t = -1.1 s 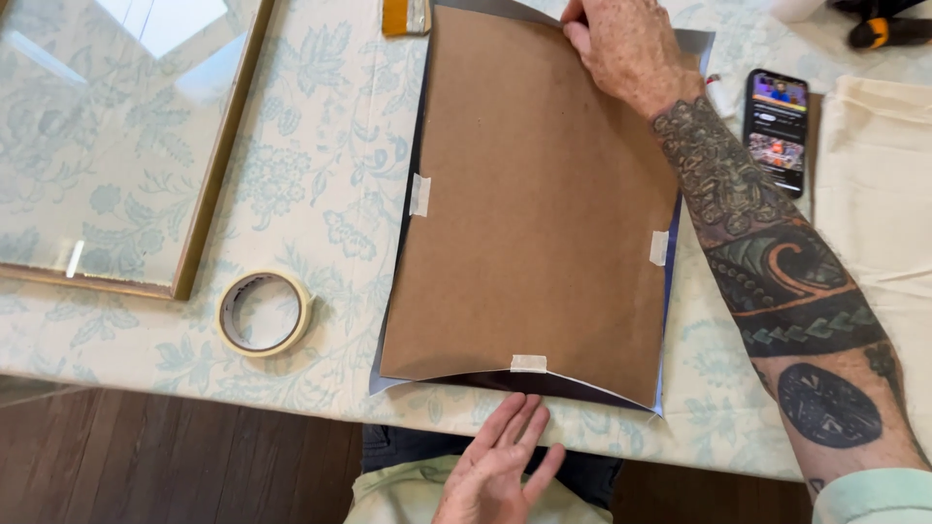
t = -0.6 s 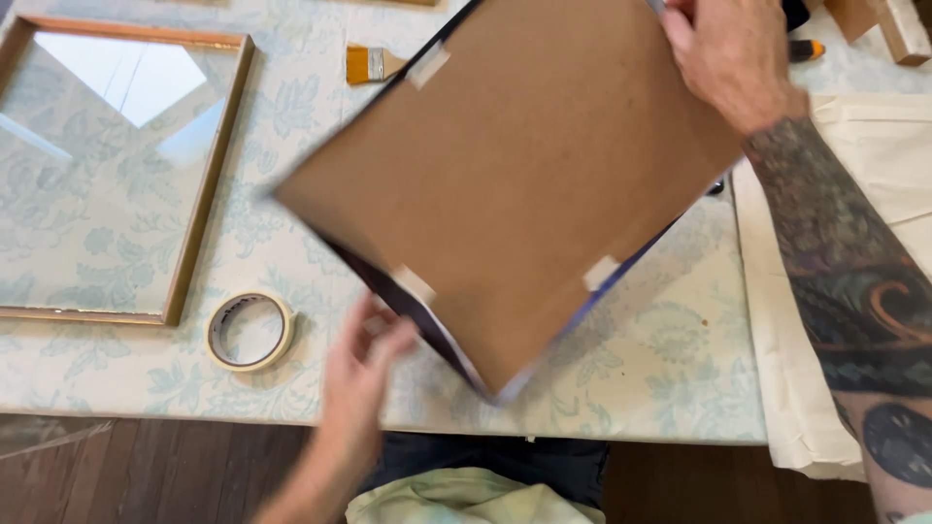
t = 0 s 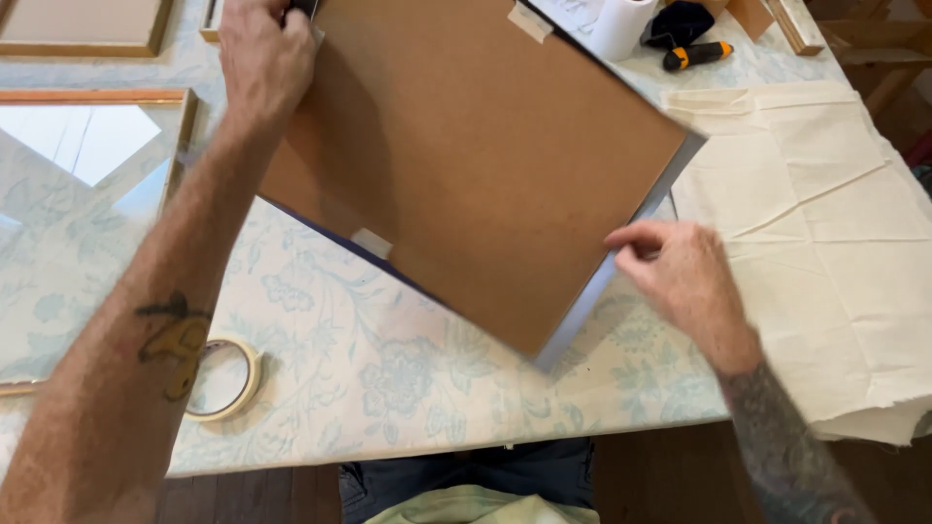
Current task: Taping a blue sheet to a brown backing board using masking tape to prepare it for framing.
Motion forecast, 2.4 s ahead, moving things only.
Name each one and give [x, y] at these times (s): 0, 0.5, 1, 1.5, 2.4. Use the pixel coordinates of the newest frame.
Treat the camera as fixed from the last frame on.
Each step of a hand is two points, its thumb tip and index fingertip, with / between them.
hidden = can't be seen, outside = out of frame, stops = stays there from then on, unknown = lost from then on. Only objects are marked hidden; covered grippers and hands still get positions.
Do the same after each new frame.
brown backing board with taped blue sheet: [469, 163] [445, 234] [457, 268] [455, 260] [461, 268]
left hand: [289, 24]/[298, 29] [400, 58]/[410, 52] [449, 115]/[454, 124] [396, 128]/[419, 96] [370, 140]/[377, 139]
right hand: [625, 254]/[604, 245] [521, 385]/[517, 370] [480, 399]/[476, 404] [520, 271]/[507, 256] [534, 138]/[522, 135]

